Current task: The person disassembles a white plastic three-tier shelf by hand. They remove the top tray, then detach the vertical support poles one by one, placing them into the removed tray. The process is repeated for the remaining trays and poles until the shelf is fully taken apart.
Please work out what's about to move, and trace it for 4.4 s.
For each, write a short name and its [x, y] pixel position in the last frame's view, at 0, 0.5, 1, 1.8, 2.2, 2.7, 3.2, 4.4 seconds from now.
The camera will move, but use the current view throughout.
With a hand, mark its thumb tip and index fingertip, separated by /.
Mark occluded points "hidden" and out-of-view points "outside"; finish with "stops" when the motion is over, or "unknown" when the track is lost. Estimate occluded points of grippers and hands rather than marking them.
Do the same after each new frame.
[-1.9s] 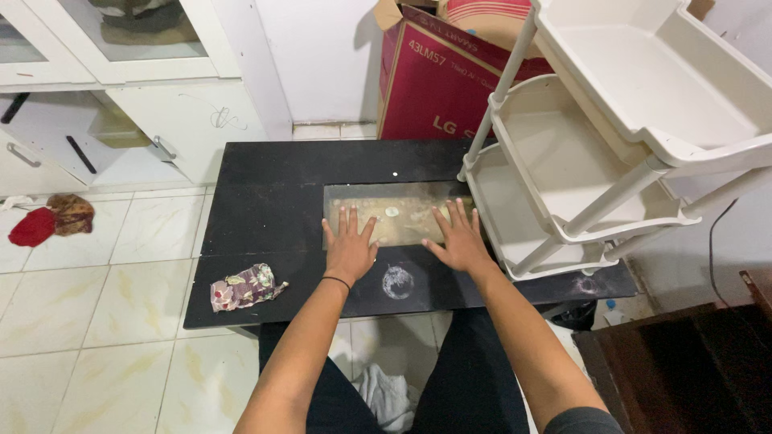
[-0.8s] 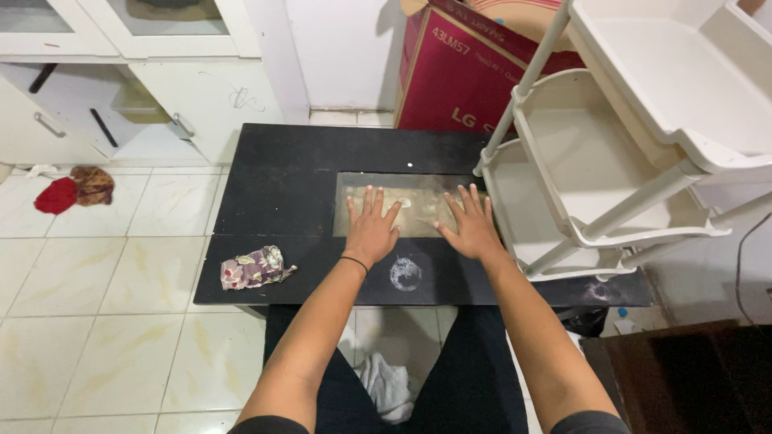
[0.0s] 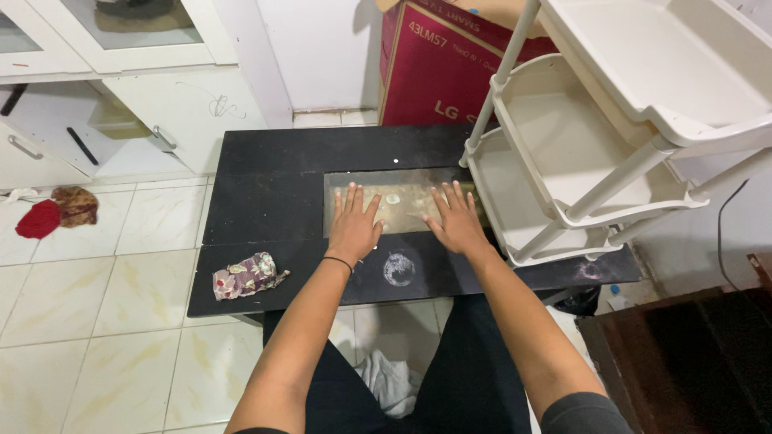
white plastic tray: [669, 54] [669, 54] [669, 54] [673, 49] [567, 40] [468, 46] [456, 47] [419, 44]
white plastic tiered shelf with poles: [579, 151] [579, 151] [579, 151] [562, 163] [502, 153] [447, 158] [438, 158] [386, 154]
left hand: [382, 223]/[378, 194] [399, 200]/[397, 167] [462, 159]/[467, 119] [590, 52]/[601, 47] [515, 72]/[535, 66] [460, 109]/[477, 95] [453, 108]/[441, 79] [564, 121]/[545, 117]
right hand: [426, 218]/[435, 189] [462, 198]/[470, 164] [529, 173]/[533, 166] [662, 135]/[695, 122] [627, 137]/[665, 127] [595, 114]/[654, 93] [579, 110]/[584, 112] [500, 150]/[499, 171]

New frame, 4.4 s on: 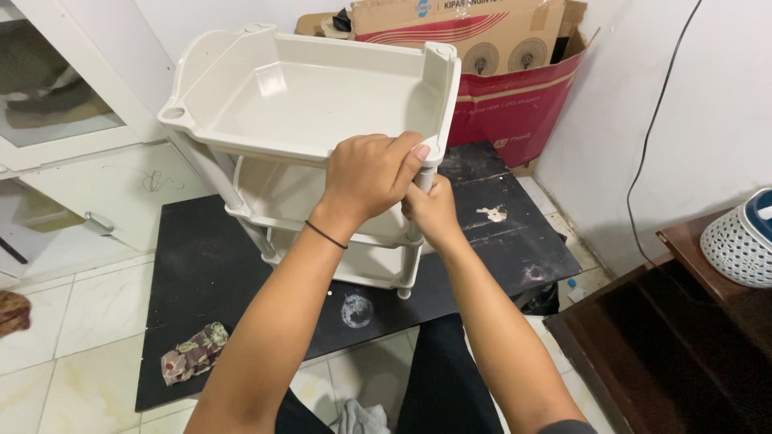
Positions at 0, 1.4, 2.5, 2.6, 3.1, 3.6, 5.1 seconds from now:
white plastic tray: [320, 99] [316, 100] [311, 98] [310, 96] [340, 89] [397, 89] [403, 84]
white plastic tiered shelf with poles: [320, 199] [310, 195] [307, 194] [300, 194] [343, 194] [391, 191] [393, 202]
left hand: [428, 148]/[417, 146] [438, 161]/[394, 150] [438, 145]/[400, 143] [437, 154]/[405, 139] [192, 118]/[132, 98] [302, 178]/[305, 173] [318, 192]/[339, 205]
right hand: [402, 178]/[406, 197] [395, 171]/[403, 167] [382, 177]/[387, 190] [381, 174]/[387, 188] [424, 167]/[422, 174] [496, 144]/[531, 129] [327, 182]/[331, 140]

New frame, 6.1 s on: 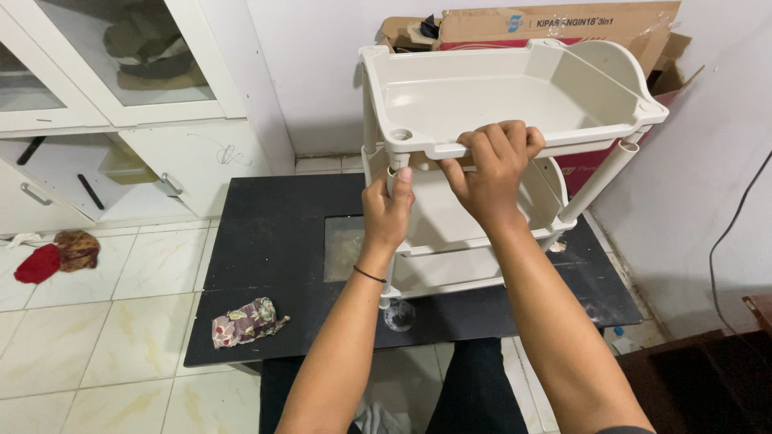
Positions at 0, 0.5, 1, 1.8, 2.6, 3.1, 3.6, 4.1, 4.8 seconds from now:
white plastic tray: [501, 102] [503, 97] [508, 105] [510, 115] [426, 90] [446, 92] stops
white plastic tiered shelf with poles: [458, 215] [457, 211] [468, 215] [475, 219] [404, 208] [427, 215] stops
left hand: [407, 172]/[413, 183] [417, 215]/[407, 213] [436, 225]/[422, 229] [378, 127]/[375, 127] [332, 173]/[319, 168] [363, 203]/[357, 191] [357, 175]/[365, 160] [363, 167]/[369, 158] [366, 173]/[358, 160]
right hand: [439, 156]/[462, 146] [444, 157]/[466, 143] [467, 167]/[490, 152] [402, 231]/[415, 240] [446, 218]/[450, 228] [501, 200]/[507, 206] [431, 165]/[470, 123] [410, 153]/[448, 129] [415, 148]/[454, 121]

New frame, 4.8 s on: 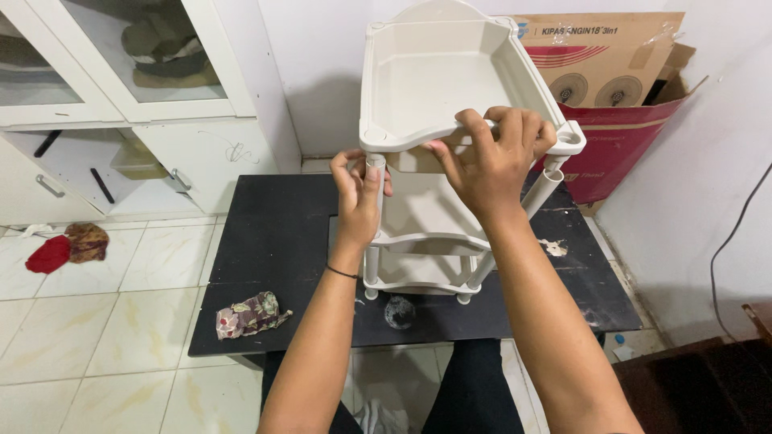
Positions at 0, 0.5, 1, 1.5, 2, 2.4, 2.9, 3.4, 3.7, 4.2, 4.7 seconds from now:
white plastic tray: [456, 84] [460, 75] [461, 77] [454, 86] [441, 87] [438, 87] [454, 90] [454, 94] [457, 103] [461, 99] [454, 94]
white plastic tiered shelf with poles: [432, 207] [432, 208] [432, 206] [435, 200] [430, 196] [425, 192] [436, 189] [437, 197] [436, 206] [437, 207] [426, 208]
left hand: [375, 165]/[367, 153] [380, 188]/[384, 188] [395, 216]/[387, 219] [429, 233]/[413, 231] [359, 174]/[331, 164] [363, 188]/[365, 189] [403, 226]/[402, 232] [357, 191]/[342, 179] [359, 193]/[342, 190] [334, 156]/[338, 144] [330, 158]/[334, 153]
right hand: [423, 141]/[462, 115] [435, 129]/[477, 100] [479, 205]/[513, 185] [459, 236]/[476, 220] [475, 233]/[487, 215] [447, 234]/[461, 218] [518, 207]/[535, 196] [518, 207]/[532, 200] [520, 212]/[535, 207] [462, 175]/[475, 181] [356, 166]/[374, 151]

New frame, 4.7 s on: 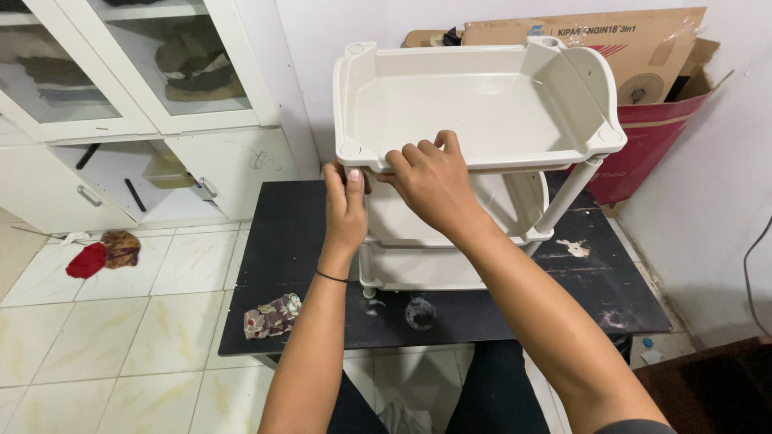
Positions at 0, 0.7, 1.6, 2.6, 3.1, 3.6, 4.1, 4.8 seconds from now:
white plastic tray: [473, 108] [476, 114] [516, 92] [579, 118] [587, 117] [545, 124] [459, 122] [387, 140]
white plastic tiered shelf with poles: [449, 215] [453, 218] [452, 213] [458, 219] [493, 246] [517, 221] stops
left hand: [355, 171]/[358, 166] [355, 166]/[354, 161] [374, 180]/[366, 185] [392, 212]/[386, 208] [425, 194]/[425, 187] [367, 138]/[384, 136] [338, 135]/[351, 118] [305, 190]/[300, 175]
right hand: [380, 178]/[397, 164] [381, 178]/[400, 172] [409, 148]/[435, 140] [487, 204]/[502, 187] [509, 203]/[522, 194] [491, 219]/[498, 213] [484, 207]/[480, 187] [459, 174]/[459, 136]

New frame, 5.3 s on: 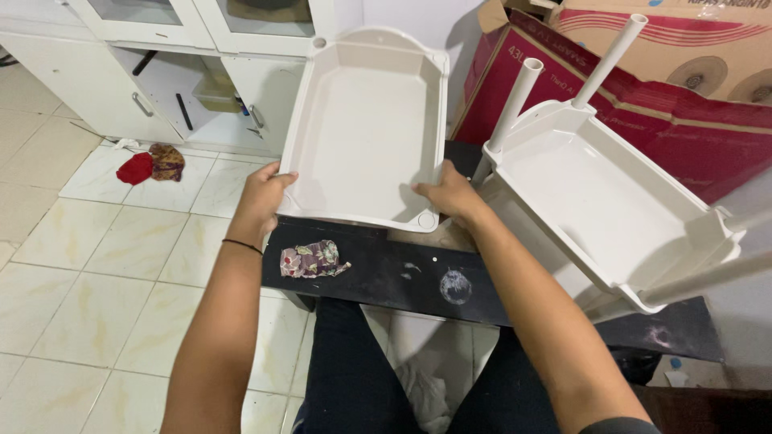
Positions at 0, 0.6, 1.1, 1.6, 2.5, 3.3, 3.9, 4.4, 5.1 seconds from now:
white plastic tray: [368, 130] [348, 178] [348, 175] [374, 182] stops
white plastic tiered shelf with poles: [603, 205] [603, 205] [603, 205] [603, 205] [561, 192] [524, 201] [514, 200] [510, 170] [519, 167]
left hand: [295, 175]/[296, 165] [295, 204]/[292, 199] [295, 201]/[278, 191] [479, 182]/[476, 168] [504, 201]/[496, 194] [475, 242]/[466, 242] [467, 227]/[452, 243] [462, 197]/[447, 210] [473, 214]/[458, 197]
right hand: [417, 185]/[434, 170] [380, 228]/[406, 208] [380, 237]/[399, 218] [503, 225]/[505, 216] [658, 279]/[679, 270] [534, 278]/[554, 272] [516, 281]/[544, 281] [508, 245]/[535, 246] [470, 210]/[477, 169]

